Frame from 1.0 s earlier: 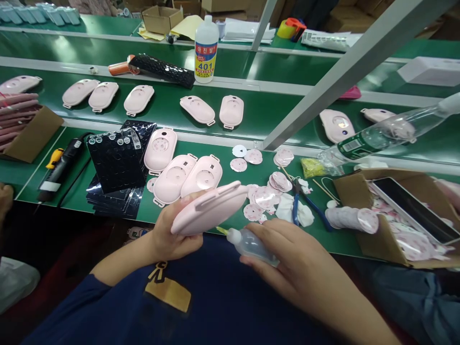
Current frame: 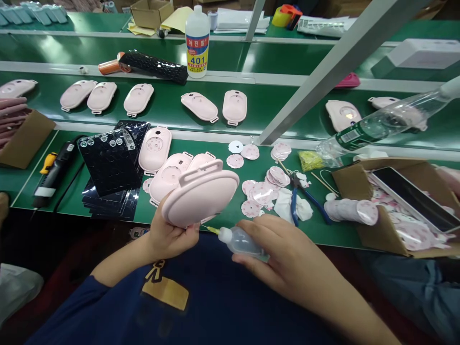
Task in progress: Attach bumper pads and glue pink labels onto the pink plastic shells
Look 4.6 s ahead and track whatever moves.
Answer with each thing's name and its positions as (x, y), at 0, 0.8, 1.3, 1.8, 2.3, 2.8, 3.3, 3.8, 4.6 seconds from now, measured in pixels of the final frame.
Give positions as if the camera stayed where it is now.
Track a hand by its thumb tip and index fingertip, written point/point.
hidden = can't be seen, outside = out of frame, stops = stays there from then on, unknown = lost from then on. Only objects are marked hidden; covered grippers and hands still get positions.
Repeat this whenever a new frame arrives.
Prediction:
pink plastic shell with round label: (201, 196) (175, 171) (180, 171) (184, 171) (208, 183) (230, 196) (229, 197) (225, 193) (225, 193)
small clear glue squeeze bottle: (243, 243) (237, 165) stops
small white scrap: hidden hidden hidden hidden (349, 192) (234, 202) (232, 201) (227, 199) (227, 198)
left hand: (201, 221)/(188, 201) (190, 185)/(170, 162) unknown
right hand: (235, 252)/(235, 233) (242, 173)/(247, 155) (448, 204)/(419, 193) (367, 182)/(367, 180) (356, 196)/(355, 184) (240, 212)/(232, 203) (240, 210)/(232, 197) (234, 217)/(222, 205) (235, 219)/(223, 205)

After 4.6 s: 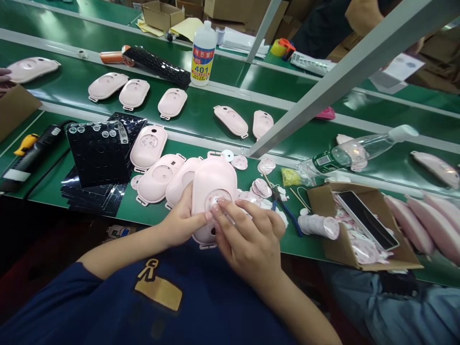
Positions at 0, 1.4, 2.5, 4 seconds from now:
pink plastic shell with round label: (213, 196) (217, 196) (207, 191) (203, 186)
left hand: (215, 212)/(209, 176) (216, 214)/(205, 184) (208, 206)/(197, 180) (208, 204)/(191, 175)
right hand: (220, 223)/(210, 208) (223, 217)/(256, 179) (212, 217)/(247, 179) (199, 218)/(224, 179)

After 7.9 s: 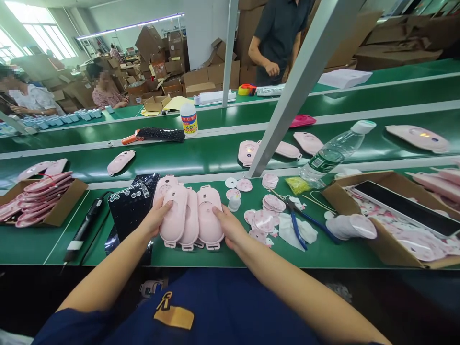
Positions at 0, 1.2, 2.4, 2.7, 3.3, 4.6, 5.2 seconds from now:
small clear glue squeeze bottle: (234, 202) (234, 202) (292, 179) (292, 179) (282, 183) stops
pink plastic shell: (173, 213) (184, 223) (179, 222) (177, 222) (172, 223) (192, 215) (192, 215)
pink plastic shell: (210, 215) (211, 211) (210, 214) (210, 214) (210, 216) (241, 215) (229, 214)
pink plastic shell: (190, 218) (193, 229) stops
black sheet of round bumper pads: (131, 211) (131, 211) (131, 211) (131, 211) (131, 211) (134, 210) (185, 206)
left hand: (175, 200)/(174, 197) (194, 229)/(209, 218) (192, 224)/(207, 218) (193, 226)/(205, 220) (167, 213)/(171, 200) (150, 213)/(143, 201) (163, 235)/(169, 232)
right hand: (212, 206)/(209, 202) (205, 237)/(200, 222) (284, 182)/(292, 174) (285, 182)/(299, 172) (217, 208)/(218, 201) (249, 218)/(255, 202) (212, 221)/(201, 210)

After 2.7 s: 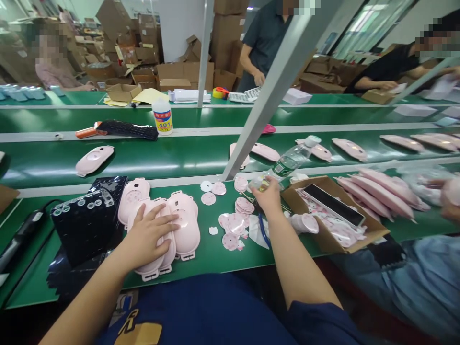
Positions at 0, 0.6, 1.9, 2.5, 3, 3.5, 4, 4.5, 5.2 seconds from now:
pink plastic shell: (146, 240) (139, 241) (164, 230) stops
pink plastic shell: (185, 223) (185, 224) (215, 221) (204, 224) stops
black sheet of round bumper pads: (86, 226) (86, 226) (85, 227) (149, 227) (136, 272) (119, 273) (140, 270) (145, 273) (144, 271)
left hand: (166, 238)/(179, 229) (134, 226)/(140, 209) (111, 228)/(102, 214) (126, 264)/(134, 261) unknown
right hand: (253, 187)/(265, 177) (192, 215)/(192, 207) (223, 224)/(228, 206) (187, 242)/(174, 235) (178, 271)/(172, 281) (168, 270)/(164, 287) (173, 212)/(177, 213) stops

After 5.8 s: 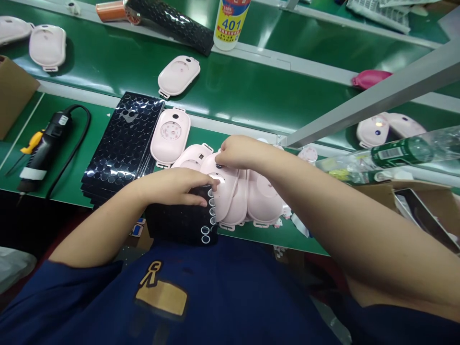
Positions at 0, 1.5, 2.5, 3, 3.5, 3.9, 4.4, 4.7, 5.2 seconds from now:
pink plastic shell: (265, 196) (265, 196) (265, 196) (265, 196) (265, 196) (265, 196) (265, 196) (281, 185) (281, 188)
black sheet of round bumper pads: (182, 217) (199, 200) (238, 220) (237, 219) (237, 219) (236, 219) (235, 220) (247, 209) (118, 205)
left hand: (204, 203)/(217, 191) (193, 176)/(181, 170) (253, 205)/(259, 194) (264, 204)/(268, 194) (262, 204)/(265, 195) (260, 204)/(266, 195) (260, 204)/(267, 195) (258, 195)/(266, 187) (87, 168)/(86, 152)
right hand: (222, 164)/(224, 166) (218, 209)/(216, 186) (284, 158)/(280, 155) (280, 160)/(272, 162) (279, 162)/(271, 164) (279, 161)/(270, 166) (278, 162)/(267, 166) (285, 162)/(280, 158) (284, 182)/(272, 180)

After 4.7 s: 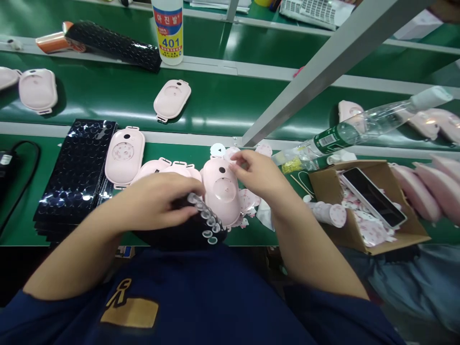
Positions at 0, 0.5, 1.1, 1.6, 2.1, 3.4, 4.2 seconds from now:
pink plastic shell: (178, 173) (178, 173) (178, 173) (178, 173) (178, 201) (38, 187) (38, 187)
pink plastic shell: (221, 192) (224, 194) (96, 163) (77, 181) stops
black sheet of round bumper pads: (183, 224) (48, 247) (60, 270) (75, 256) (55, 260) (77, 278) (117, 273)
left hand: (192, 208)/(203, 198) (0, 218)/(4, 200) (30, 248)/(44, 227) (70, 226)/(82, 214) (38, 237)/(52, 220) (58, 267)/(63, 250) (106, 281)/(93, 275)
right hand: (231, 167)/(229, 163) (226, 188)/(226, 184) (83, 151)/(98, 148) (119, 188)/(117, 167) (172, 229)/(153, 217) (85, 220)/(81, 216) (169, 259)/(155, 255)

